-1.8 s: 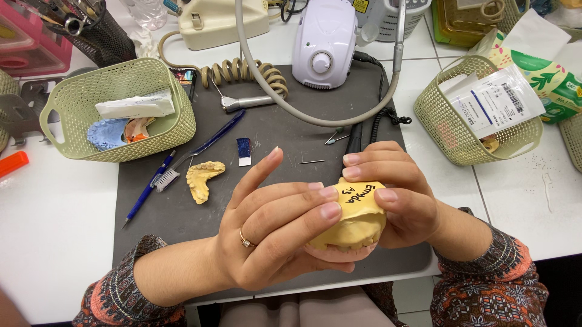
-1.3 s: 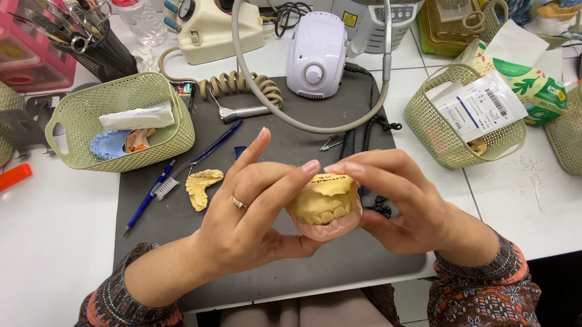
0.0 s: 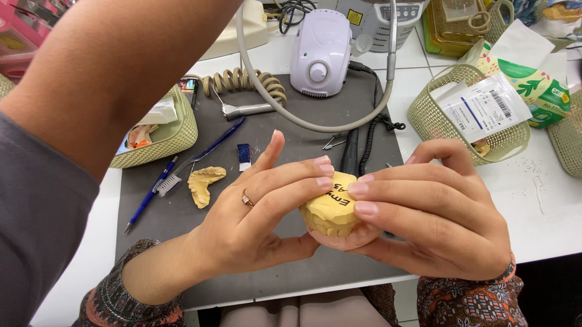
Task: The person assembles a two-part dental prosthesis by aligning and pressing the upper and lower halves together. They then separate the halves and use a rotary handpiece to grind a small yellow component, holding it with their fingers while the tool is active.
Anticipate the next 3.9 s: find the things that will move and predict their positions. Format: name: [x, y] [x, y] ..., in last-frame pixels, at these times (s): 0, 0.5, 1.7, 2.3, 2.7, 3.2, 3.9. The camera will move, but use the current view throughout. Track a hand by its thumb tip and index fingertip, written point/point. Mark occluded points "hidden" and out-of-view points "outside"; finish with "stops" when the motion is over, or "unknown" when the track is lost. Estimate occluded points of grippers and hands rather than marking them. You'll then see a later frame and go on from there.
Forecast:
yellow full-arch dental cast: [333, 205] [332, 205] [342, 196] [319, 252] [320, 259] [328, 185] [321, 204]
pink dental cast: [344, 238] [341, 236] [317, 201] [280, 263] [281, 269] [330, 212] [318, 235]
left hand: [320, 228]/[324, 181] [320, 231]/[323, 178] [292, 200]/[335, 180] [244, 245]/[329, 227] [246, 251]/[322, 237] [313, 230]/[321, 171] [329, 236]/[306, 175]
right hand: [339, 234]/[360, 197] [346, 250]/[365, 204] [360, 279]/[360, 164] [328, 287]/[354, 248] [324, 294]/[351, 262] [335, 239]/[346, 148] [324, 241]/[345, 175]

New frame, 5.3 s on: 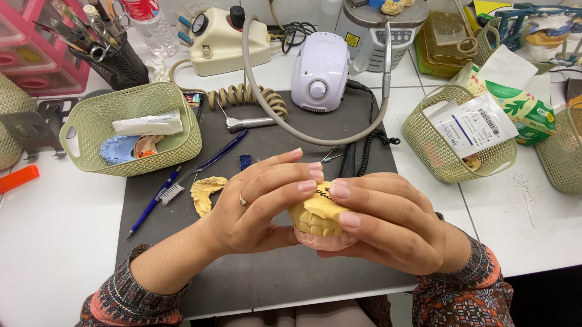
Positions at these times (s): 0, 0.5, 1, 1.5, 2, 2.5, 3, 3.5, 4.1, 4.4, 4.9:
yellow full-arch dental cast: [320, 212] [318, 213] [320, 221] [324, 223] [326, 204] [327, 207] [328, 209] [324, 205] [323, 186] [320, 190] [321, 193]
pink dental cast: [323, 240] [322, 243] [311, 250] [314, 256] [334, 240] [334, 243] [333, 245] [329, 242] [317, 217] [318, 223] [319, 227]
left hand: [319, 236]/[311, 186] [320, 229]/[314, 185] [326, 244]/[314, 205] [330, 246]/[320, 208] [301, 235]/[315, 245] [299, 227]/[306, 237] [298, 229]/[306, 238] [300, 225]/[305, 233] [298, 202]/[286, 189] [296, 203]/[290, 190] [297, 208]/[290, 195]
right hand: [320, 253]/[345, 217] [322, 250]/[339, 218] [319, 225]/[333, 190] [323, 221]/[332, 187] [333, 218]/[345, 167] [333, 233]/[346, 196] [337, 222]/[343, 195] [332, 231]/[343, 189] [327, 242]/[359, 179] [321, 251]/[346, 189] [324, 251]/[352, 186]

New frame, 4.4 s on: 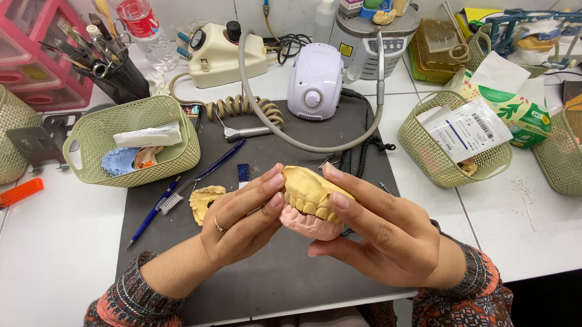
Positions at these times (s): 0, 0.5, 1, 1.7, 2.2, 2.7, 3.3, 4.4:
yellow full-arch dental cast: [311, 193] [311, 195] [315, 202] [332, 230] [333, 237] [323, 241] [312, 189] [286, 183]
pink dental cast: [309, 224] [310, 228] [314, 235] [336, 269] [340, 278] [344, 280] [321, 223] [299, 152]
left hand: [290, 206]/[282, 194] [291, 211]/[282, 198] [291, 210]/[284, 202] [305, 256]/[317, 262] [296, 273]/[311, 273] [313, 290]/[334, 296] [303, 227]/[292, 207] [279, 186]/[281, 170]
right hand: [313, 252]/[331, 190] [317, 251]/[337, 187] [320, 252]/[338, 199] [339, 264]/[371, 213] [338, 273]/[375, 216] [339, 286]/[361, 210] [325, 222]/[330, 157] [315, 157]/[301, 149]

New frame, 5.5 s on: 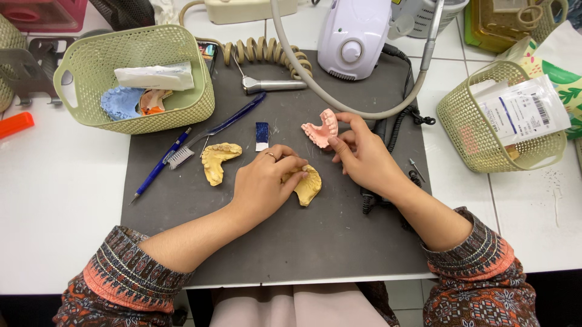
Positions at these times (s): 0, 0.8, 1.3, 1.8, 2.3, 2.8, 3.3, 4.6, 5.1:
pink dental cast: [321, 130] [330, 143] stops
black rotary handpiece: [371, 186] [376, 187] [377, 177] [328, 206] [333, 225] [334, 231] [331, 225] [341, 241] [343, 240]
bur with teal cone tip: [416, 170] hidden hidden hidden hidden hidden hidden [364, 208] [359, 213]
bur with green cylinder tip: [362, 136] [362, 136] [362, 136] [362, 136] [363, 130] [396, 127] [370, 135] [361, 157] [361, 157]
left hand: [305, 173]/[303, 166] [307, 169]/[303, 164] [320, 186]/[318, 158] [341, 234]/[341, 191] [344, 257]/[354, 206] [344, 261]/[355, 211] [342, 256]/[350, 207] [349, 269]/[357, 232] [349, 269]/[356, 236]
right hand: [339, 141]/[339, 120] [381, 171]/[363, 162] [379, 168]/[368, 159] [358, 147]/[357, 136] [361, 139]/[364, 132] [386, 143]/[397, 117] [365, 142]/[373, 124] [385, 202]/[387, 185] [368, 218]/[367, 198]

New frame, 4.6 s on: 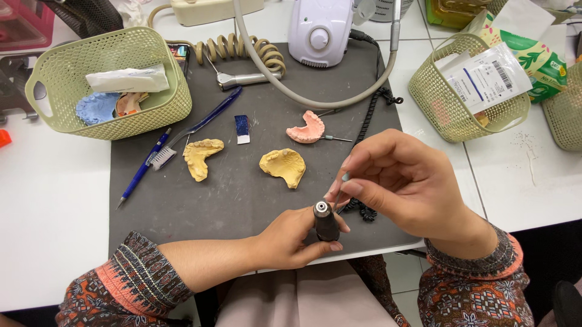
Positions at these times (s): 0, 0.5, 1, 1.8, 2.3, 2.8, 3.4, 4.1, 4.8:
black rotary handpiece: [326, 223] [328, 222] [321, 215] [323, 175] [339, 214] [317, 176] [372, 143] [405, 150] [472, 195]
bur with teal cone tip: [342, 186] [334, 189] [315, 184] [334, 122] [352, 154] [312, 101] [322, 91] [349, 82] [399, 145]
small tooth crown: hidden hidden hidden hidden hidden hidden hidden [301, 157] [345, 188]
left hand: [337, 249]/[341, 213] [337, 250]/[341, 217] [333, 245]/[336, 216] [321, 215]/[330, 197] [327, 257]/[344, 246] [319, 199]/[332, 199] [283, 158]/[282, 138] [306, 164]/[294, 151] [345, 203]/[343, 171]
right hand: [361, 177]/[361, 161] [343, 192]/[339, 172] [327, 199]/[317, 176] [319, 193]/[285, 173] [370, 210]/[334, 219] [309, 168]/[314, 151] [346, 134]/[345, 104] [362, 129]/[383, 112] [476, 218]/[460, 157]

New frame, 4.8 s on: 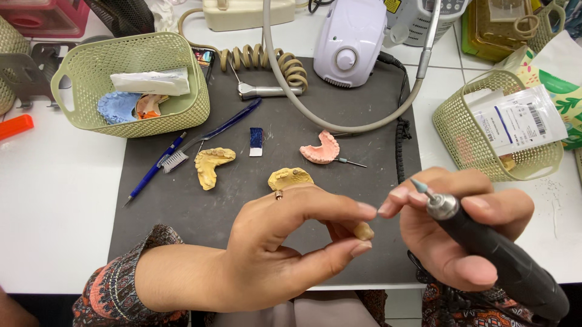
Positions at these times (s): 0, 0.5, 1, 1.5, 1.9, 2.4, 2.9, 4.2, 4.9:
black rotary handpiece: [498, 256] [478, 278] [477, 276] [476, 277] [469, 276] [473, 278] [473, 283] [468, 283] [463, 280]
bur with teal cone tip: [423, 189] [386, 239] [380, 236] [380, 235] [376, 237] [384, 235] [388, 240] [379, 240] [376, 236]
right hand: [501, 282]/[489, 213] [440, 265]/[437, 247] [439, 271]/[434, 246] [436, 262]/[431, 242] [434, 271]/[429, 246] [439, 267]/[436, 245] [440, 275]/[441, 253] [427, 271]/[427, 249] [429, 274]/[428, 252]

